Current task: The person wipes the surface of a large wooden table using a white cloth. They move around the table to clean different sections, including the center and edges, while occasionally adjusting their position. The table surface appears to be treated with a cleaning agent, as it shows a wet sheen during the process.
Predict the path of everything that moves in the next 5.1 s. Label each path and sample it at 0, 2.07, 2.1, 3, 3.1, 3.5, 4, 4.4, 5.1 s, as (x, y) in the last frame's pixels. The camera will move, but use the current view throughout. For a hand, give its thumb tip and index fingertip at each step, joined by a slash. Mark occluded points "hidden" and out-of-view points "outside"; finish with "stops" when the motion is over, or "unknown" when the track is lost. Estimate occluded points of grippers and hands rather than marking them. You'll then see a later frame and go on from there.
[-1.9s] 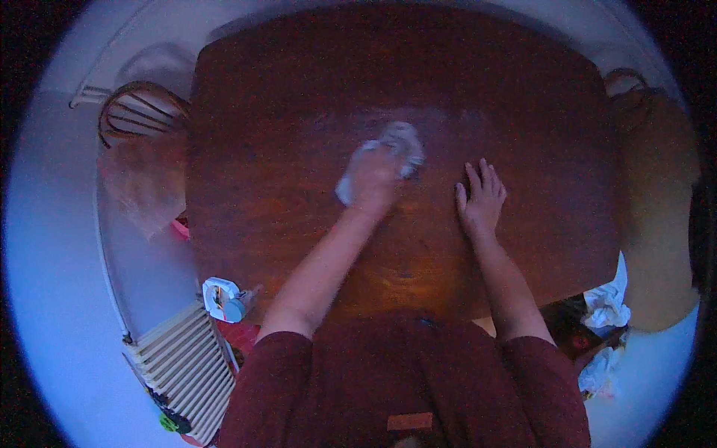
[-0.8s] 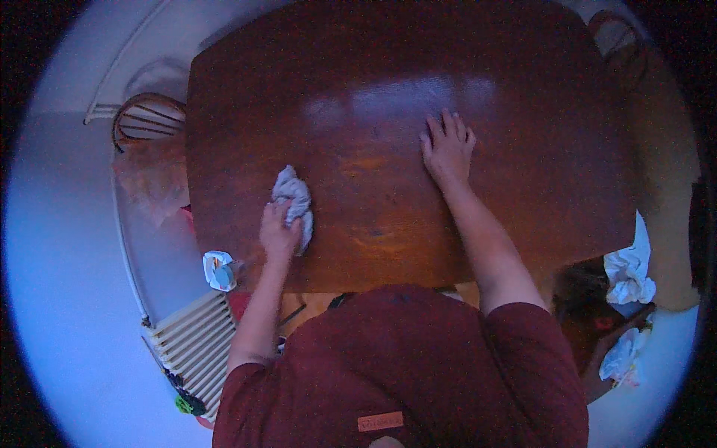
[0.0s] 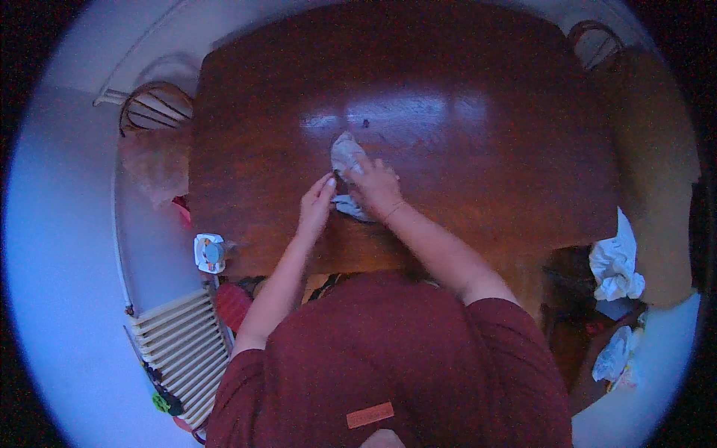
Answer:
white cleaning cloth: (351, 177) (374, 216) (384, 219) (541, 214) (560, 219) (473, 213) (445, 201) (564, 208) (536, 192)
left hand: (332, 181)/(334, 178) (308, 220)/(293, 205) (308, 219)/(293, 205) (364, 214)/(346, 197) (373, 213)/(354, 196) (367, 214)/(349, 197) (371, 214)/(352, 198) (377, 214)/(358, 197) (378, 214)/(358, 197)
right hand: (354, 193)/(346, 174) (398, 230)/(389, 214) (404, 230)/(394, 213) (554, 218)/(558, 206) (563, 219)/(569, 210) (493, 215)/(490, 200) (456, 223)/(454, 209) (570, 214)/(575, 203) (536, 203)/(540, 189)

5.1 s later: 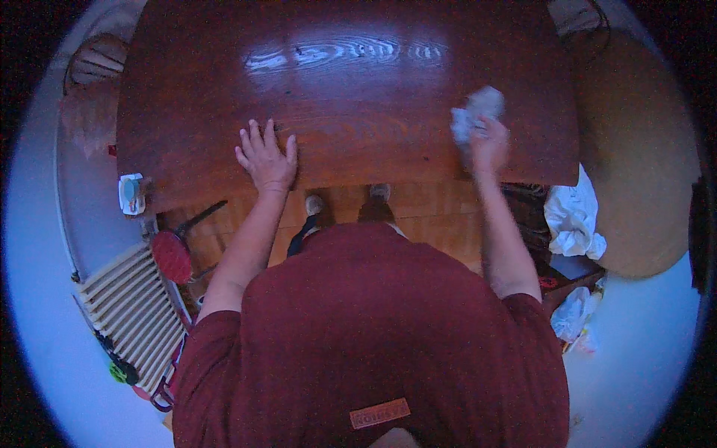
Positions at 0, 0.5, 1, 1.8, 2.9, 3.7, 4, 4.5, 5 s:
white cleaning cloth: (476, 120) (523, 155) (462, 134) (539, 174) (488, 128) (492, 145) (563, 149) (518, 128) (475, 139)
right hand: (476, 132)/(481, 117) (525, 158)/(532, 151) (477, 148)/(481, 135) (545, 184)/(546, 178) (477, 140)/(483, 129) (493, 154)/(490, 141) (565, 158)/(567, 148) (526, 153)/(523, 141) (480, 161)/(475, 147)

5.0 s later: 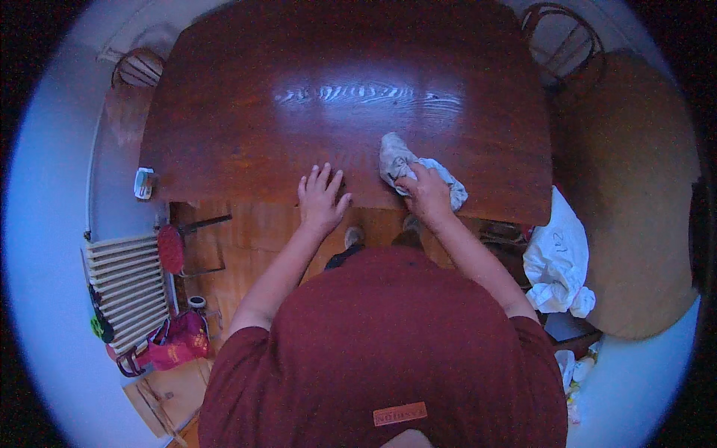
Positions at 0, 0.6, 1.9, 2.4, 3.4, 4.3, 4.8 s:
white cleaning cloth: (411, 170) (427, 177) (418, 169) (532, 210) (469, 172) (530, 152) (520, 128)
left hand: (346, 197)/(339, 172) (329, 206)/(317, 184) (337, 178)/(328, 157) (337, 179)/(329, 157) (325, 163)/(313, 144) (333, 171)/(322, 152) (338, 174)/(326, 154)
right hand: (418, 194)/(409, 178) (435, 199)/(425, 183) (419, 195)/(423, 172) (523, 214)/(534, 206) (486, 188)/(487, 176) (522, 155)/(531, 147) (524, 143)/(530, 132)

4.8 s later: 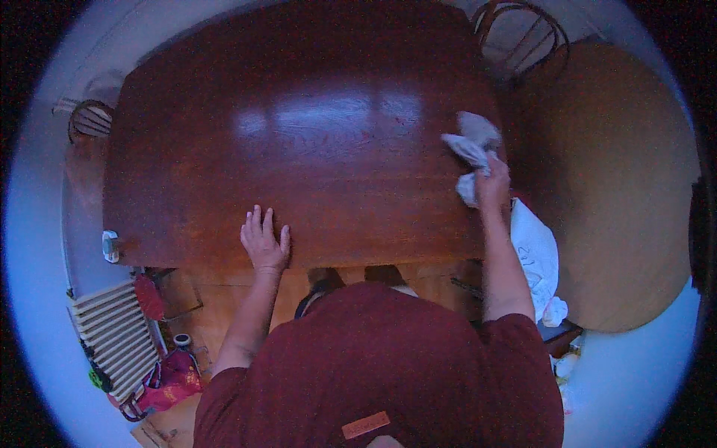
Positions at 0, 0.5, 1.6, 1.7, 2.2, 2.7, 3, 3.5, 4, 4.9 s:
white cleaning cloth: (474, 151) (335, 164) (343, 155) (299, 186) (393, 154) (446, 164) (333, 201) (331, 188) (413, 162) (360, 192)
right hand: (479, 168)/(485, 154) (366, 163)/(361, 145) (357, 174)/(357, 164) (316, 208)/(310, 194) (395, 190)/(395, 170) (442, 193)/(447, 175) (362, 216)/(354, 202) (353, 213)/(348, 201) (408, 190)/(413, 177) (390, 198)/(382, 184)

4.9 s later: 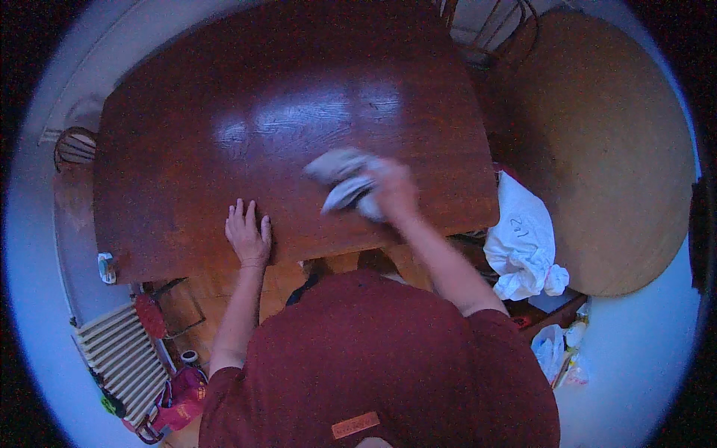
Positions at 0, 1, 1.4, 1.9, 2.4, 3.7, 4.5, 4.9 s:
white cleaning cloth: (347, 181) (408, 101) (461, 108) (308, 130) (445, 93) (393, 30) (367, 20) (359, 21)
left hand: (264, 218)/(252, 202) (263, 221)/(250, 205) (264, 220)/(250, 205) (266, 221)/(254, 205) (290, 183)/(274, 173) (333, 153)/(314, 134) (340, 156)/(320, 137) unknown
right hand: (378, 185)/(369, 171) (401, 122)/(405, 114) (462, 123)/(466, 112) (306, 144)/(315, 135) (440, 109)/(445, 106) (396, 42)/(395, 41) (388, 22)/(383, 21) (367, 31)/(364, 32)

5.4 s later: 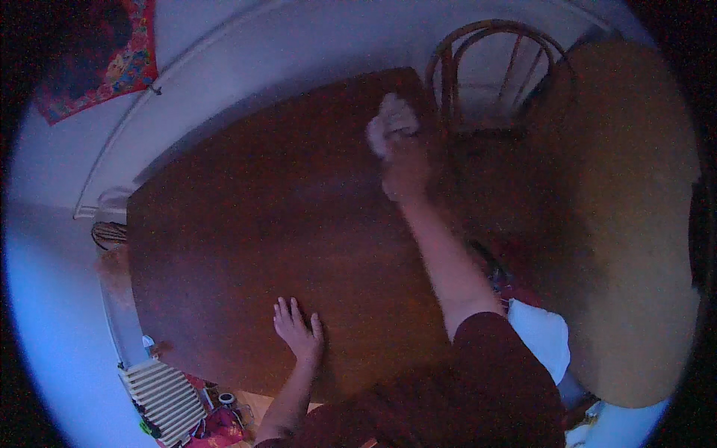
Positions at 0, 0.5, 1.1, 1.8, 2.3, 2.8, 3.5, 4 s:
white cleaning cloth: (391, 129) (389, 160) (380, 203) (457, 239) (378, 301) (330, 346) (334, 354) (328, 331)
left hand: (313, 317)/(293, 302) (309, 310)/(289, 297) (308, 297)/(287, 284) (299, 360)/(285, 348) (298, 373)/(279, 365) (304, 369)/(282, 358) (303, 373)/(281, 362) (311, 376)/(289, 365)
right hand: (379, 163)/(378, 152) (394, 192)/(392, 175) (398, 217)/(396, 202) (455, 266)/(457, 246) (404, 308)/(400, 293) (371, 348)/(352, 341) (374, 355)/(357, 347) (367, 348)/(349, 340)

